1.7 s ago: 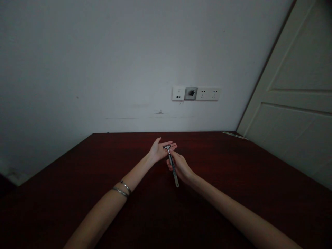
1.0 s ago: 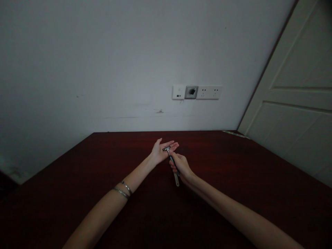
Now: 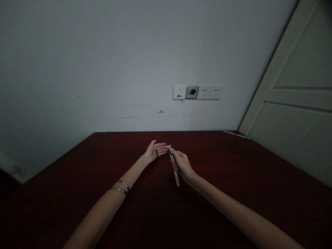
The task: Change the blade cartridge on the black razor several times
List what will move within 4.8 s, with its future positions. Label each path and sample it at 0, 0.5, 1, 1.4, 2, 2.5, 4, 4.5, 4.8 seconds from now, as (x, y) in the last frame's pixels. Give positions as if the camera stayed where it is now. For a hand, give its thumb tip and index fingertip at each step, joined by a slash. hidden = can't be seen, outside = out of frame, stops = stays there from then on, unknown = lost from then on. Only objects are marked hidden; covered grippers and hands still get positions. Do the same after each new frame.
black and silver razor handle: (173, 156) (173, 156) (180, 145) (176, 143) (168, 141) stops
black blade cartridge: (157, 154) (159, 160) stops
white toothbrush with dark bristles: (176, 174) (176, 174) (176, 174) (176, 174) (176, 174) (176, 171) (190, 135) stops
left hand: (157, 140)/(165, 144) (159, 139)/(164, 144) (163, 138)/(165, 141) (181, 155)/(182, 150) (172, 144)/(173, 144) (172, 144)/(172, 145) (168, 146)/(169, 147) stops
right hand: (170, 149)/(174, 157) (171, 148)/(172, 155) (179, 141)/(177, 141) (176, 144)/(176, 142) (176, 154)/(173, 149) (172, 166)/(170, 158) (195, 141)/(184, 134) stops

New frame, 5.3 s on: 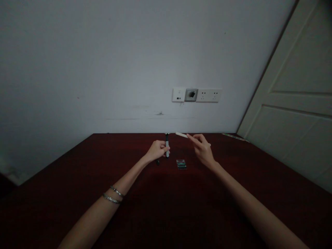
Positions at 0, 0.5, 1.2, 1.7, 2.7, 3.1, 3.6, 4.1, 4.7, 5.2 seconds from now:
white toothbrush with dark bristles: (190, 138) (187, 138) (192, 138) (178, 150) (176, 152) (175, 158) (177, 153) (178, 156) (176, 150) (175, 154)
right hand: (194, 143)/(186, 135) (193, 143)/(184, 135) (194, 142)/(189, 135) (176, 148)/(175, 153) (174, 153)/(173, 159) (174, 153)/(173, 160) (176, 153)/(174, 159) (176, 153)/(175, 159) (174, 151)/(172, 158) (173, 150)/(172, 157)

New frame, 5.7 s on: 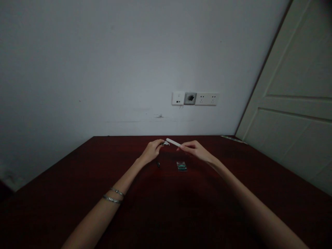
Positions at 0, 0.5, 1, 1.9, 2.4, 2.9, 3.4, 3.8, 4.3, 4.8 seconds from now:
black and silver razor handle: (164, 145) (162, 146) (170, 150) (169, 146) (168, 144) (170, 146) (170, 146) (170, 146) (171, 147) (168, 146)
white toothbrush with dark bristles: (183, 147) (182, 147) (185, 145) (190, 145) (177, 156) (181, 150) (180, 153) (177, 157) (180, 153) (180, 152)
left hand: (162, 145)/(167, 143) (162, 145)/(166, 143) (169, 153)/(170, 154) (170, 151)/(171, 150) (173, 148)/(173, 146) (173, 151)/(173, 150) (171, 150)/(172, 151) (170, 151)/(173, 151) (171, 151)/(173, 151) (169, 149)/(170, 147)
right hand: (180, 147)/(178, 153) (182, 148)/(180, 152) (184, 145)/(183, 149) (187, 144)/(187, 150) (177, 151)/(177, 159) (179, 150)/(179, 157) (179, 151)/(177, 159) (178, 153)/(176, 160) (178, 153)/(176, 161) (180, 152)/(179, 159)

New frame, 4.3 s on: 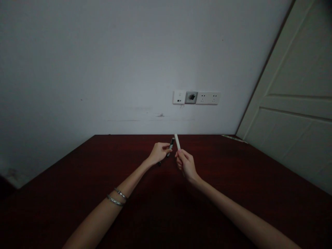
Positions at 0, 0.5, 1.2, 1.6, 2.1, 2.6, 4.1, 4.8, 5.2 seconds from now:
black and silver razor handle: (171, 147) (167, 146) (166, 145) (170, 148) (169, 147) (167, 146) (163, 143) (166, 145) (167, 145)
white toothbrush with dark bristles: (179, 152) (180, 151) (183, 151) (186, 141) (187, 141) (189, 142) (188, 142) (174, 158) (178, 153)
left hand: (171, 150)/(173, 150) (169, 149)/(170, 147) (169, 148)/(169, 148) (173, 151)/(171, 153) (174, 150)/(171, 153) (170, 149)/(170, 150) (165, 145)/(166, 145) (171, 147)/(170, 148) (172, 147)/(171, 149)
right hand: (177, 153)/(176, 160) (179, 152)/(178, 158) (182, 150)/(182, 157) (183, 141)/(186, 147) (184, 141)/(187, 147) (187, 142)/(190, 147) (185, 142)/(190, 149) (172, 150)/(173, 157) (175, 149)/(175, 154)

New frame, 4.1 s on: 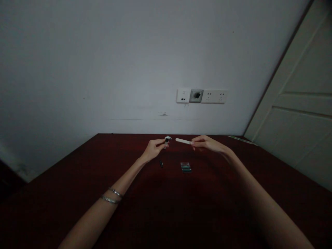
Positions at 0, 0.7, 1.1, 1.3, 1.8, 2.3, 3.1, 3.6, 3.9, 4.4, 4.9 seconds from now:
black and silver razor handle: (167, 143) (170, 145) (171, 146) (173, 147) (172, 147) (169, 145) (167, 145) (169, 147) stops
white toothbrush with dark bristles: (192, 143) (178, 159) (182, 154) (180, 154) (177, 157) (178, 156) (178, 183) stops
left hand: (168, 146)/(169, 145) (174, 147)/(174, 149) (175, 148)/(174, 150) (176, 150)/(176, 151) (175, 151)/(176, 153) (171, 148)/(172, 149) (169, 147)/(169, 147) (171, 149)/(171, 150) (171, 151)/(172, 151) stops
right hand: (190, 144)/(194, 150) (176, 151)/(176, 158) (179, 150)/(179, 156) (178, 150)/(178, 156) (175, 153)/(175, 159) (178, 155)/(174, 159) (179, 185)/(172, 183) (177, 185)/(170, 183) (184, 164)/(181, 165) (186, 166)/(185, 167) (187, 166)/(185, 167)

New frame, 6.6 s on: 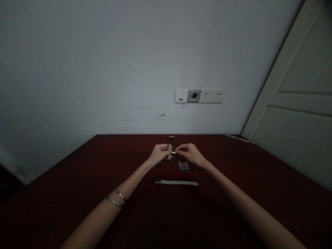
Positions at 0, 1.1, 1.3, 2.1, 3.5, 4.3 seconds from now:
blade cartridge with green strip: (174, 153) (177, 139) (175, 136) (171, 136) (169, 141) (170, 141)
left hand: (174, 151)/(173, 149) (170, 148)/(168, 145) (170, 150)/(169, 148) (173, 153)/(170, 148) (172, 151)/(170, 153) (172, 151)/(170, 153)
right hand: (176, 151)/(175, 153) (180, 138)/(178, 139) (178, 136)/(177, 137) (174, 136)/(173, 137) (172, 140)/(171, 141) (173, 141)/(173, 142)

